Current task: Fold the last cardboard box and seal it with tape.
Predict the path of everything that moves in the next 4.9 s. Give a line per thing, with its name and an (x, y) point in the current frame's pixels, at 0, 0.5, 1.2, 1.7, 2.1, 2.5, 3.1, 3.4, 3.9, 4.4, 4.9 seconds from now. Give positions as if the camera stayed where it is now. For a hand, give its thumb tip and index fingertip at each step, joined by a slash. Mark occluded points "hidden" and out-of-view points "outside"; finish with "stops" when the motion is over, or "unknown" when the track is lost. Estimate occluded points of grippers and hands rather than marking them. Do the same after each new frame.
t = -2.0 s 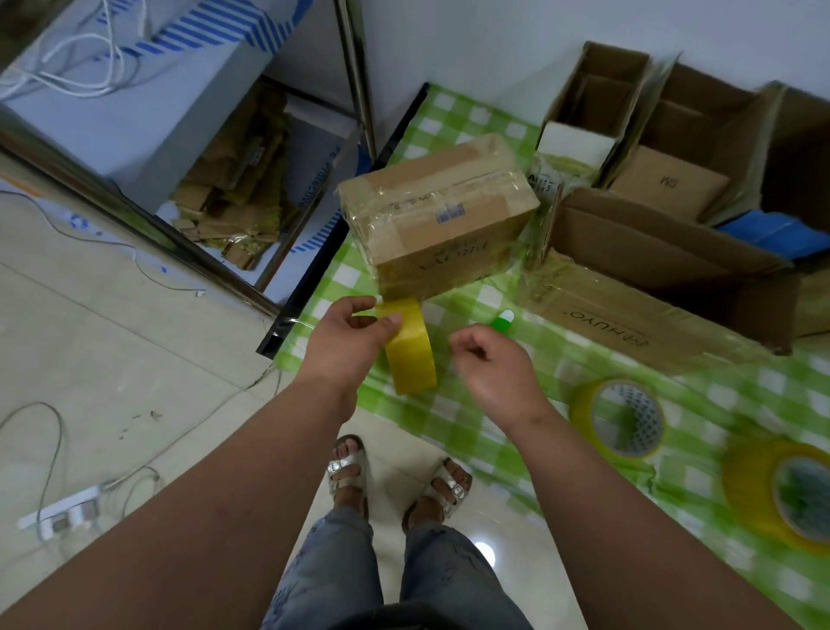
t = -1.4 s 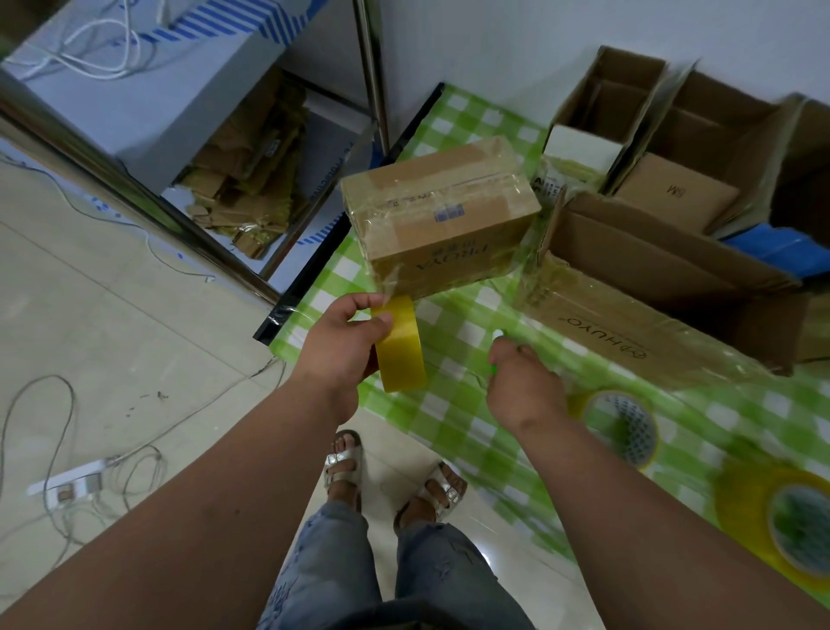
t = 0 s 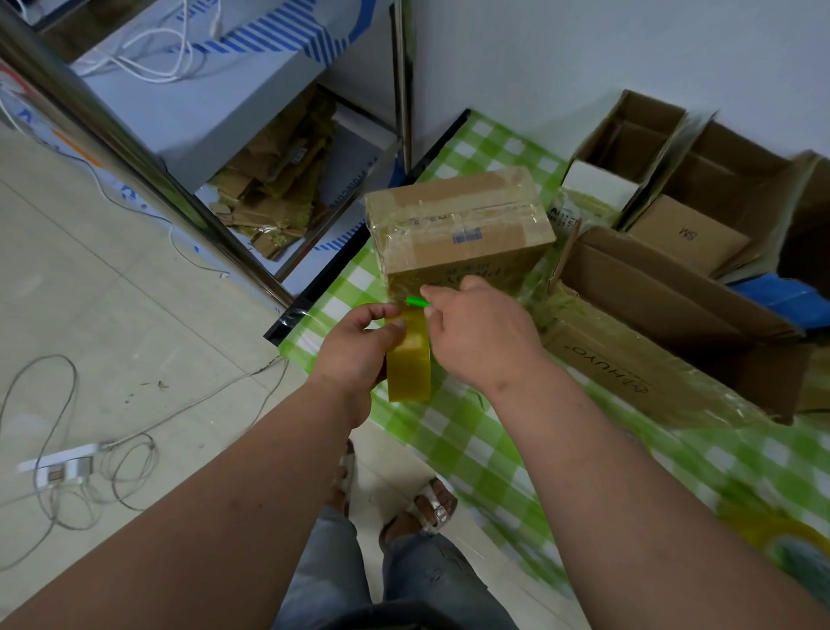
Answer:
yellow packing tape roll: (407, 356) (407, 353) (383, 358) (375, 363) (375, 364) (370, 364) (347, 352) (348, 348) (353, 345) (346, 342) (346, 344)
green utility knife: (419, 303) (412, 297) (424, 300) (453, 309) (447, 368) stops
left hand: (401, 323)/(402, 313) (401, 323)/(401, 311) (389, 312)/(396, 307) (383, 317)/(391, 319) (390, 303)/(391, 315) (385, 300)/(383, 313) (389, 282)/(368, 305) (384, 277)/(380, 306) (379, 269)/(379, 301) (364, 280)/(373, 296) (367, 284)/(372, 296)
right hand: (428, 299)/(418, 278) (422, 297)/(426, 298) (439, 301)/(443, 314) (466, 314)/(462, 313) (465, 349)/(458, 323) (408, 281)/(419, 218) (410, 286)/(425, 222) (412, 280)/(422, 221) (392, 282)/(421, 221) (373, 281)/(422, 225) (396, 283)/(422, 222)

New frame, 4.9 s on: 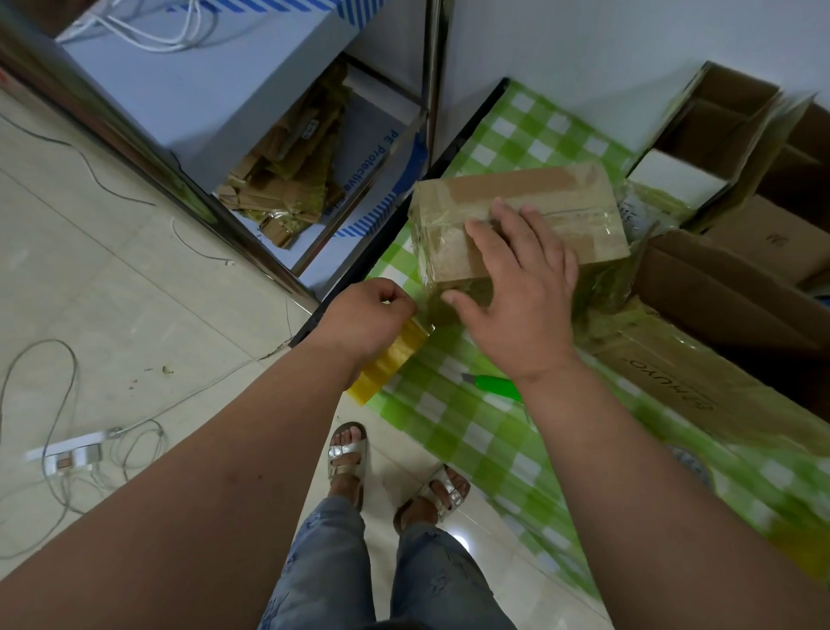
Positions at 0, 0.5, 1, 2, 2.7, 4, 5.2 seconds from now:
brown PROYA cardboard box: (519, 239) (516, 249) (516, 249) (516, 249) (516, 249) (516, 249) (495, 184)
yellow packing tape roll: (386, 360) (381, 360) (403, 389) (474, 460) (506, 472) (570, 458) (589, 438)
left hand: (409, 293)/(414, 305) (408, 287)/(412, 298) (431, 321)/(439, 331) (506, 400)/(504, 362) (511, 411)/(530, 410) (462, 331)/(444, 302) (450, 50)/(438, 27)
right hand: (444, 293)/(475, 224) (502, 278)/(484, 224) (445, 337)/(446, 338) (524, 382)/(533, 413) (530, 404)/(537, 398) (542, 428)/(561, 385) (532, 228)/(574, 167)

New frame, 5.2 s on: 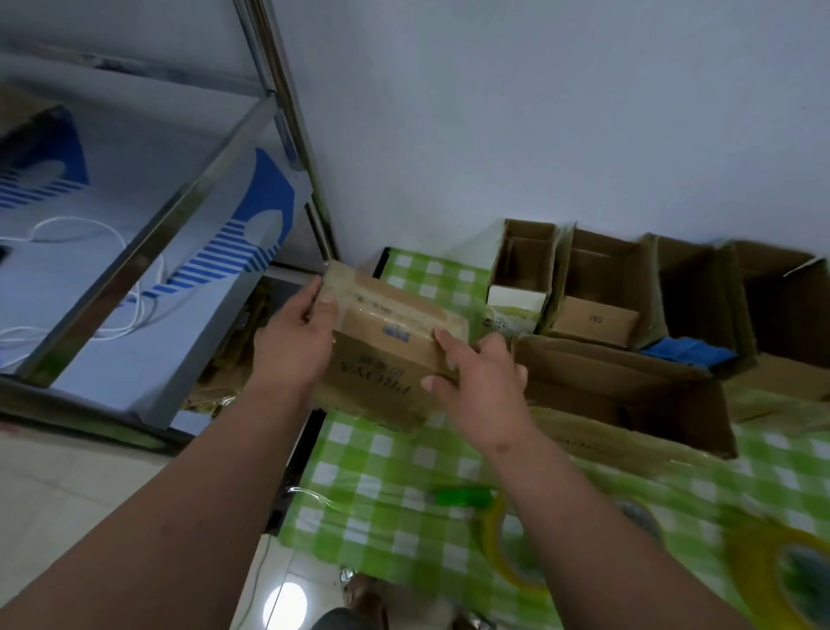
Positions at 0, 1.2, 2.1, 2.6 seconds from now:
brown PROYA cardboard box: (386, 351) (360, 442) (422, 306) (458, 267)
left hand: (324, 287)/(315, 269) (311, 366)/(298, 360) (388, 318)/(396, 308) (423, 285)/(417, 258)
right hand: (423, 372)/(437, 321) (420, 426)/(435, 422) (431, 368)/(447, 358) (432, 338)/(480, 323)

